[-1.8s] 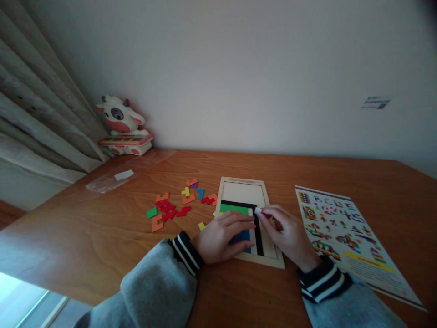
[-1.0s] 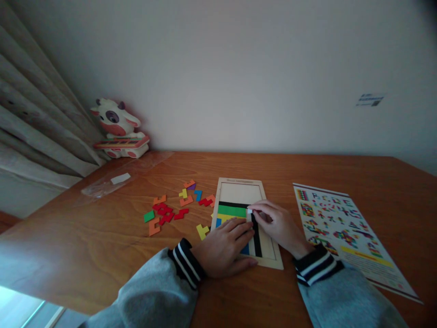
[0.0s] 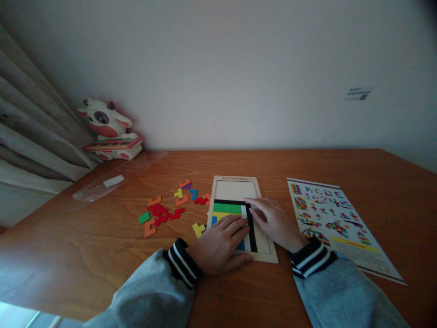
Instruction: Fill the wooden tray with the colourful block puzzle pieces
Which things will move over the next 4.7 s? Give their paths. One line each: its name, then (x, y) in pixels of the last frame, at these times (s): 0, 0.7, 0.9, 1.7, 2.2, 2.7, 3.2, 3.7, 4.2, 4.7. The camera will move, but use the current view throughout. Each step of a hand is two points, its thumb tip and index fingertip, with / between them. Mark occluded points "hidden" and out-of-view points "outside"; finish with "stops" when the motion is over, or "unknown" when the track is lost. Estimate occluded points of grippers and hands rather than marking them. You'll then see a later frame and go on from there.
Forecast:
wooden puzzle tray: (239, 217) (239, 217) (239, 217) (235, 214) (237, 218) (262, 220) (264, 220) (246, 216) (232, 225) (232, 225)
yellow T-shaped piece: hidden hidden hidden hidden (212, 213) (212, 213) (204, 216) (196, 218) (187, 221) (184, 222)
green square piece: hidden hidden hidden hidden hidden (213, 196) (213, 196) (192, 201) (188, 207) (188, 207)
black bar piece: hidden hidden hidden hidden hidden (216, 230) (206, 232) (196, 233) (187, 235) (182, 238)
left hand: (253, 261)/(253, 230) (252, 263)/(251, 230) (231, 235)/(230, 217) (203, 269)/(213, 253) (207, 280)/(215, 260) (207, 272)/(214, 252) (236, 215)/(234, 199) (205, 220)/(209, 206) (182, 229)/(186, 215) (180, 253)/(185, 236)
right hand: (253, 210)/(243, 200) (251, 209)/(244, 200) (257, 215)/(249, 207) (257, 259)/(251, 237) (263, 264)/(261, 238) (283, 268)/(285, 243) (282, 272)/(286, 240) (256, 269)/(259, 237) (259, 271)/(270, 237) (254, 279)/(253, 251)

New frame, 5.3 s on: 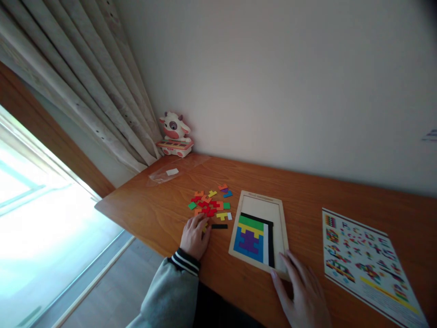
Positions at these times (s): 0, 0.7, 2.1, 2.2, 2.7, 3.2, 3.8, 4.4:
yellow T-shaped piece: (204, 230) (211, 229) (264, 276) (266, 275) (208, 242) (207, 238) stops
green square piece: (192, 206) (192, 206) (192, 206) (192, 206) (193, 207) (193, 215) (219, 232) (251, 253)
green square piece: (227, 206) (227, 206) (227, 206) (227, 206) (227, 206) (226, 205) (252, 210) (281, 251)
left hand: (208, 226)/(209, 219) (215, 232)/(213, 223) (251, 267)/(253, 259) (223, 235)/(228, 230) (193, 215)/(196, 211) (194, 217)/(194, 213) (198, 227)/(203, 225) (246, 253)/(253, 252)
right hand: (274, 277)/(280, 255) (275, 275)/(282, 254) (275, 287)/(269, 278) (277, 288)/(271, 278) (214, 248)/(209, 249) (229, 209)/(229, 201) (251, 212)/(251, 208) (279, 252)/(276, 248)

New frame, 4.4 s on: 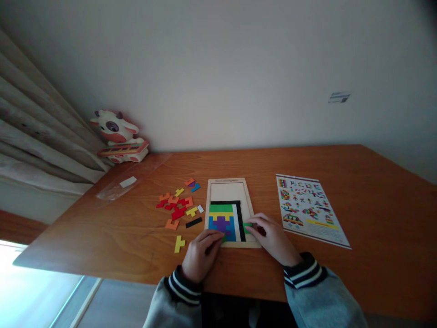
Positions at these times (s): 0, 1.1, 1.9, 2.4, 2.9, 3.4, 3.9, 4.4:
green square piece: (223, 240) (247, 222) (247, 232) stops
green square piece: (249, 226) (249, 244) stops
left hand: (220, 241)/(225, 238) (228, 245)/(235, 243) (227, 245)/(234, 246) (227, 246)/(233, 247) (186, 236)/(191, 231) (180, 234)/(177, 225) (183, 217)/(180, 209) (183, 217)/(183, 214)
right hand: (247, 228)/(245, 225) (250, 222)/(245, 220) (246, 212)/(240, 206) (249, 211)/(242, 205) (251, 233)/(246, 218) (254, 236)/(249, 221) stops

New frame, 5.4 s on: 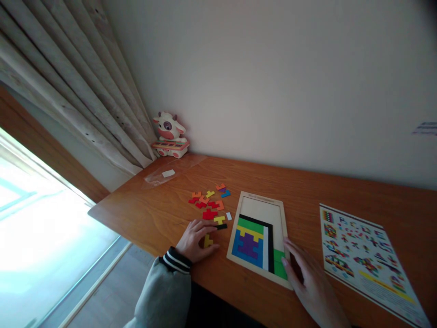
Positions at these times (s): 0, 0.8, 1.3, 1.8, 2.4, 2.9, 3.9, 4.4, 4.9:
left hand: (217, 245)/(217, 230) (216, 240)/(219, 226) (214, 238)/(216, 225) (214, 237)/(218, 233) (213, 238)/(217, 234) (210, 243)/(215, 232) (228, 200)/(229, 194) (230, 202)/(231, 200) (226, 201)/(229, 199)

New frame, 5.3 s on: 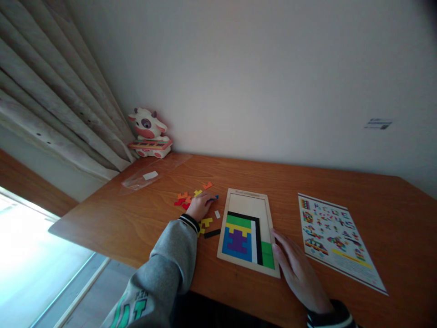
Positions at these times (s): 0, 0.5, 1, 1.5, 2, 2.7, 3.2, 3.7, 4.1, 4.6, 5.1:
blue puzzle piece: (216, 197) (217, 192) (285, 242) (266, 223) (270, 236) (266, 237) (264, 236) (264, 236) (264, 236) (262, 232) (265, 230)
purple puzzle piece: hidden (212, 197) (281, 245) (282, 242) (286, 238) (281, 240) (274, 243) (255, 263) (258, 261) (248, 261) (250, 262)
left hand: (213, 199)/(216, 199) (216, 197)/(217, 198) (281, 251)/(285, 250) (261, 222)/(265, 221) (268, 236)/(271, 231) (268, 249)/(266, 243) (254, 256)/(258, 253) (250, 268)/(253, 262) (251, 272)/(251, 251) (246, 262)/(249, 260) (247, 262)/(250, 260)
right hand: (276, 249)/(271, 233) (276, 249)/(271, 233) (283, 253)/(282, 243) (289, 247)/(287, 242) (289, 247)/(287, 239) (286, 245)/(286, 237) (282, 251)/(280, 243) (264, 271)/(261, 267) (265, 266)/(263, 260) (264, 238)/(262, 226) (265, 233)/(265, 229)

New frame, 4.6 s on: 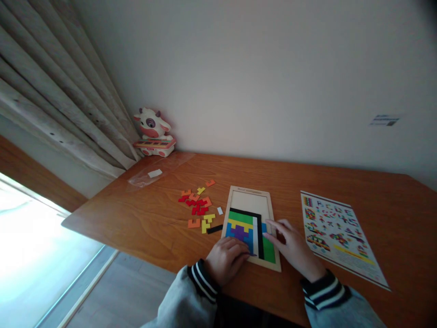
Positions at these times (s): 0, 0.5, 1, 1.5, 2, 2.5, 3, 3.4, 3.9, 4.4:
yellow T-shaped piece: (209, 217) (209, 217) (209, 217) (209, 217) (209, 217) (207, 219) (202, 223) (199, 223) stops
blue puzzle piece: (264, 228) (267, 226) (252, 247) (210, 222) (194, 215) (194, 215) (193, 215) (191, 213) stops
purple puzzle piece: (250, 254) (252, 255) (232, 241) (215, 228) (199, 221) (199, 221) (198, 219) (196, 219) (194, 218) (192, 218)
left hand: (248, 256)/(251, 254) (249, 256)/(252, 254) (249, 262)/(252, 257) (210, 232)/(213, 230) (196, 223)/(198, 223) (197, 224)/(198, 224) (195, 223)/(196, 222) (193, 222)/(194, 221) stops
right hand: (266, 233)/(265, 222) (267, 229)/(267, 225) (258, 251)/(258, 249) (248, 260)/(246, 256) (205, 234)/(208, 225) (206, 229)/(207, 226) (202, 225)/(202, 223) (203, 223)/(200, 225) (201, 225)/(197, 224) (204, 225)/(201, 224)

